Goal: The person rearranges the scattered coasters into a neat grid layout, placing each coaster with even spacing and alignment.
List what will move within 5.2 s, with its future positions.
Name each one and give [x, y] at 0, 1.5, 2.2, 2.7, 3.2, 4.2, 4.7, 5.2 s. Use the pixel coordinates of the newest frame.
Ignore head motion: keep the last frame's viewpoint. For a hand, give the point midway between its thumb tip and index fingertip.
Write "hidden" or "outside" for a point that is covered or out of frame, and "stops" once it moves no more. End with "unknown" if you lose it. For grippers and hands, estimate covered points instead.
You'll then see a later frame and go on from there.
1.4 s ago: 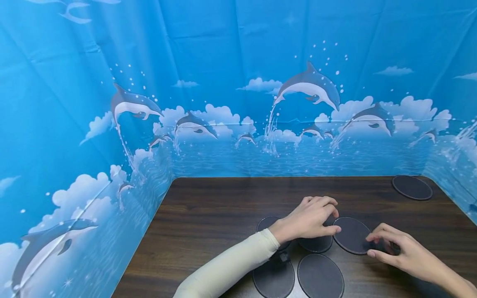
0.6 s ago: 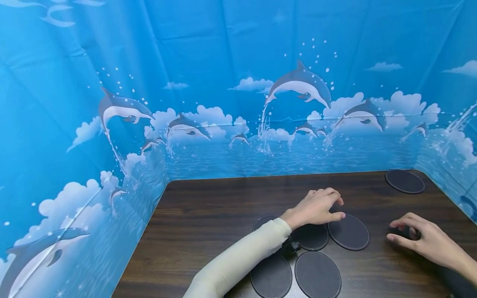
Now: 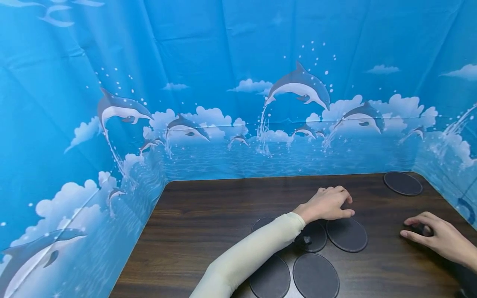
round black coaster: [402, 184] [402, 184] [402, 184] [402, 184] [402, 184] [399, 188] [398, 192] [393, 195]
left hand: [347, 209] [370, 193] [364, 191] [364, 190] [363, 190] [363, 193] [365, 195] [369, 195]
right hand: [396, 227] [411, 199] [411, 192] [411, 190] [410, 188] [405, 191] [401, 194] [396, 198]

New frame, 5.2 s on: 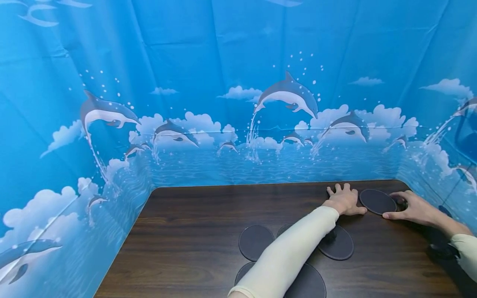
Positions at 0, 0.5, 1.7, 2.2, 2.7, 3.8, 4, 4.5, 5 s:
round black coaster: [378, 202] [375, 203] [370, 201] [364, 198] [356, 201] [348, 226] [347, 231] [345, 242] [344, 250]
left hand: [356, 202] [355, 201] [350, 203] [344, 202] [335, 203] [323, 228] [321, 232] [320, 245] [319, 252]
right hand: [381, 205] [378, 205] [374, 204] [369, 201] [360, 204] [352, 229] [351, 233] [350, 244] [348, 252]

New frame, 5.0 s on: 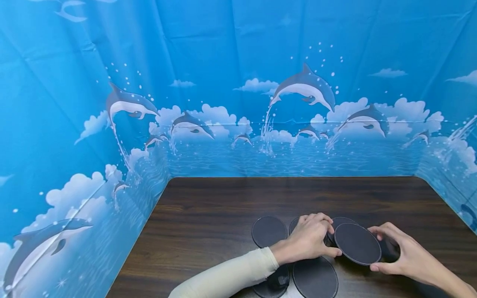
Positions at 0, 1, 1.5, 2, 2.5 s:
round black coaster: [358, 244] [361, 276] [362, 279] [361, 278] hidden
left hand: [332, 245] [333, 278] [329, 281] [329, 283] unknown
right hand: [362, 247] [368, 275] stops

